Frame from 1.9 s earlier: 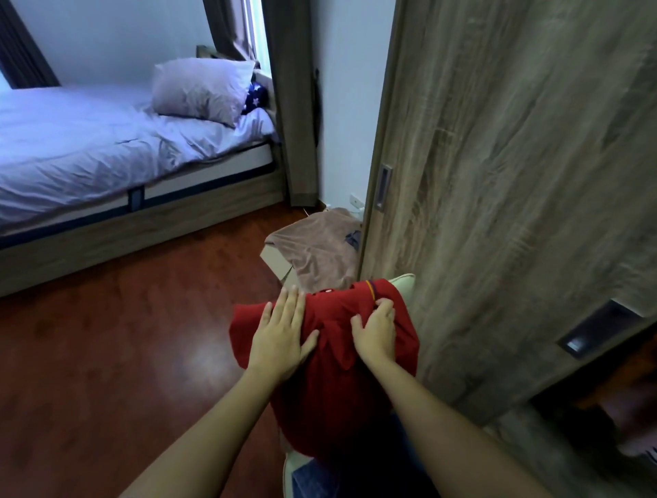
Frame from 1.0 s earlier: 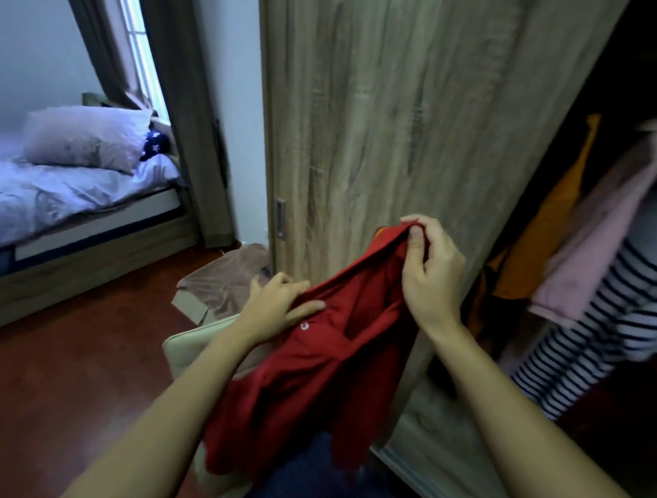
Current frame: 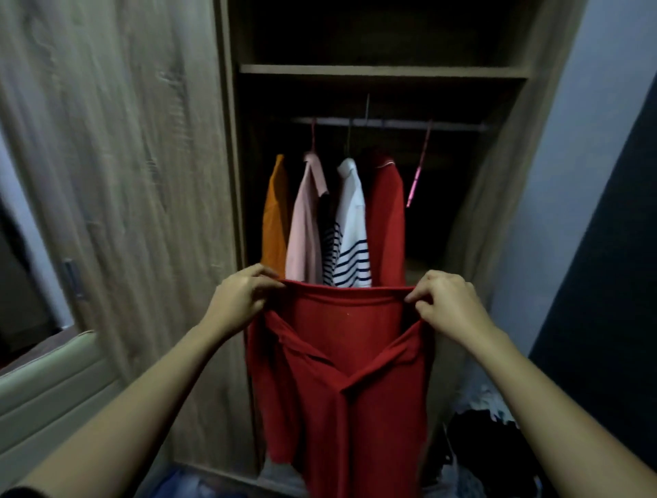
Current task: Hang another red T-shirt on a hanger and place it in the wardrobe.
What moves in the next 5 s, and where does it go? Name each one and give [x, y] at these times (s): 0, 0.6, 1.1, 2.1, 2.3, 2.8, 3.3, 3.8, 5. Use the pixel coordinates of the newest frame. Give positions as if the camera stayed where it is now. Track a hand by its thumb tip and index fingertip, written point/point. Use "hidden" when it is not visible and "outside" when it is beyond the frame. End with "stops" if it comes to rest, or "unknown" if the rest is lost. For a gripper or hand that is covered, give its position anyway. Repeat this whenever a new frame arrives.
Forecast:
red polo shirt with yellow collar trim: [347, 395] [392, 355] [426, 299] [423, 291] [420, 307] [414, 350] [421, 372] [435, 388] [430, 385]
pink plastic hanger: [417, 180] [417, 180] [417, 180] [417, 170] [397, 191] [338, 272] [351, 304] [391, 295] [430, 281]
left hand: [265, 296]/[285, 288] [340, 237]/[347, 241] [421, 173]/[422, 176] [417, 194]/[422, 175] [359, 218]/[370, 208] [294, 278]/[302, 272] [302, 316]/[304, 305] [348, 313]/[351, 311] [376, 298]/[375, 286]
right hand: [426, 302]/[405, 299] [454, 257]/[430, 252] [459, 224]/[435, 222] [462, 231]/[441, 226] [458, 244]/[440, 235] [446, 281]/[439, 265] [452, 281]/[431, 256] [408, 276]/[413, 272] [451, 272]/[457, 281]

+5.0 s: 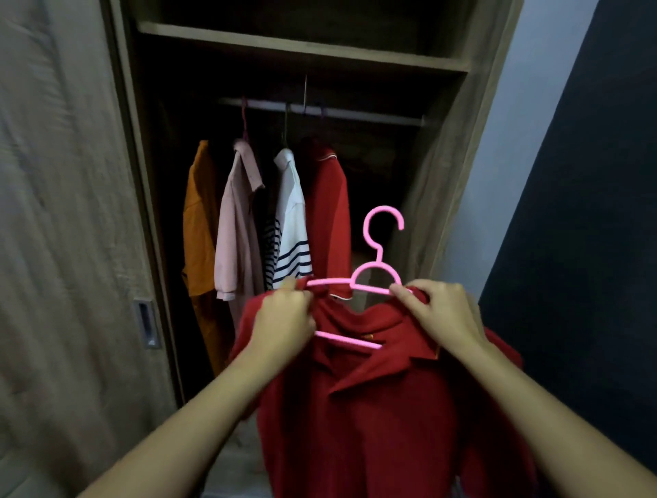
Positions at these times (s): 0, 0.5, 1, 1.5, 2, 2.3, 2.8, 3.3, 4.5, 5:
red polo shirt with yellow collar trim: [375, 411] [348, 387] [334, 378] [341, 376] [335, 379] [314, 372] [345, 349] [389, 298] [381, 258] [372, 251]
pink plastic hanger: [374, 293] [383, 273] [338, 248] [348, 247] [360, 254] [351, 242] [397, 214] [381, 177] [357, 149] [361, 143]
left hand: [315, 314]/[315, 300] [302, 277]/[291, 272] [260, 259]/[270, 255] [265, 257]/[277, 243] [270, 280]/[284, 254] [279, 275]/[280, 258] [361, 244]/[351, 268] [356, 194]/[356, 167] [343, 201]/[340, 170] [290, 281]/[268, 252]
right hand: [396, 283]/[402, 291] [405, 266]/[405, 268] [463, 286]/[453, 277] [459, 264]/[451, 272] [452, 258]/[443, 274] [368, 283]/[373, 266] [386, 211]/[372, 233] [388, 215]/[374, 198] [367, 168]/[373, 155] [290, 211]/[284, 208]

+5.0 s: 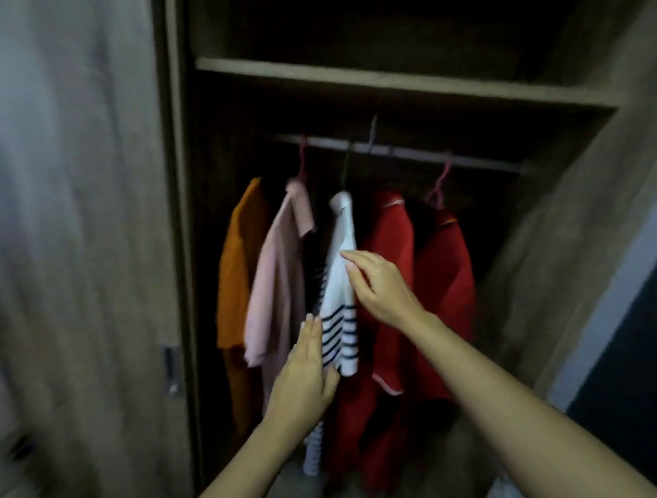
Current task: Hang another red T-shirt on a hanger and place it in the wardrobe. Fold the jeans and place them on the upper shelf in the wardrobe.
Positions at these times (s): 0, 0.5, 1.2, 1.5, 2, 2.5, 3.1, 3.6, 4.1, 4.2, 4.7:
blue jeans: hidden outside outside outside outside outside [60, 452] [227, 470] [236, 413] [227, 419] outside
left hand: [327, 369]/[307, 320] outside outside outside outside outside/[10, 393] outside [70, 148]/[42, 147] [116, 120]/[154, 169] [162, 94]/[200, 159] [254, 182]/[272, 116]
right hand: [339, 274]/[333, 266] outside outside outside outside [175, 279]/[193, 278] [335, 96]/[324, 106] [451, 164]/[421, 170] [421, 194]/[399, 210] [385, 170]/[363, 183] [399, 92]/[250, 137]

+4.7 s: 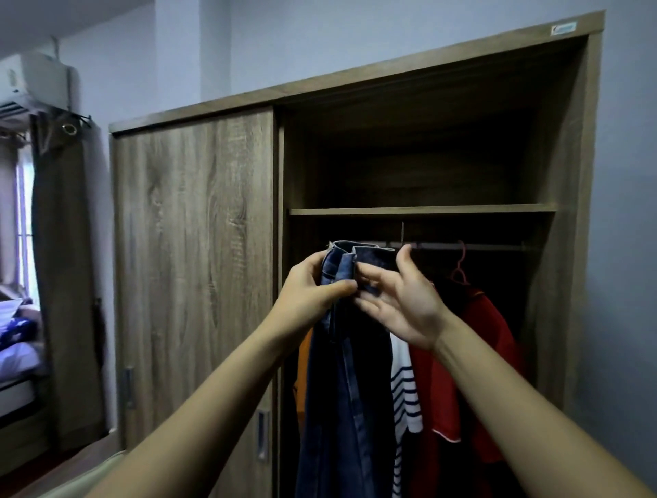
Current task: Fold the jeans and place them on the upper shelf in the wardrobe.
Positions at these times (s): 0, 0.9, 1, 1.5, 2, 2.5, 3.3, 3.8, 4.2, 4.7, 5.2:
blue jeans: [347, 385] [381, 480] [382, 470] [384, 453] [322, 426] [292, 461] outside outside outside outside outside
left hand: [352, 285]/[356, 260] [354, 332]/[308, 287] [337, 318]/[314, 291] [333, 282]/[330, 285] [274, 252]/[267, 250] [213, 258]/[254, 282] [247, 490]/outside [222, 421]/[223, 403] [223, 407]/[213, 383] [194, 357]/[188, 341] [221, 435]/[219, 351]
right hand: [404, 244]/[345, 266] [392, 295]/[408, 302] [394, 295]/[411, 302] [441, 310]/[455, 295] [408, 423]/[395, 416] [366, 414]/[363, 436] [404, 488]/outside [356, 475]/[371, 419] [377, 451]/[394, 395] [329, 488]/[339, 453] [332, 452]/[334, 426]

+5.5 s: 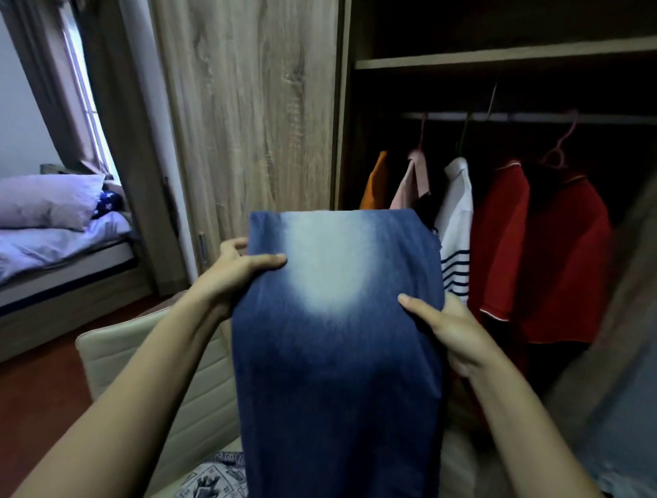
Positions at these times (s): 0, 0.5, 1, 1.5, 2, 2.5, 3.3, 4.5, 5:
blue jeans: [339, 349] [341, 376] [343, 406] [340, 384] [341, 372] [316, 375] [309, 360] [326, 390] [324, 368]

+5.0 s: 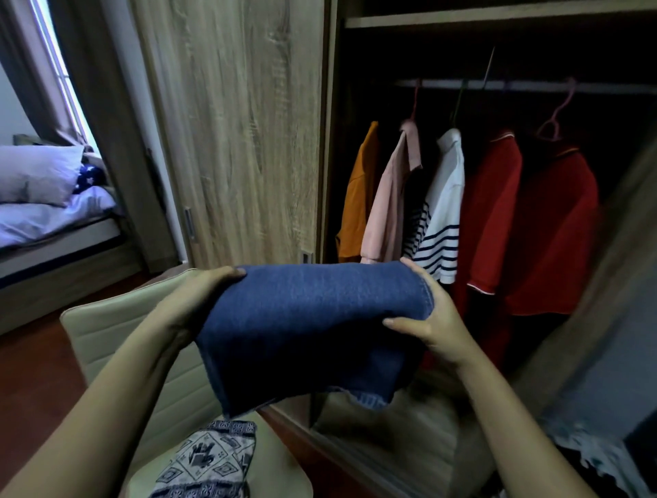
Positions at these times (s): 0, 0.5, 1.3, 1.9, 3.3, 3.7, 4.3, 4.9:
blue jeans: [309, 342] [304, 313] [314, 326] [318, 288] [568, 6] outside [572, 4] outside

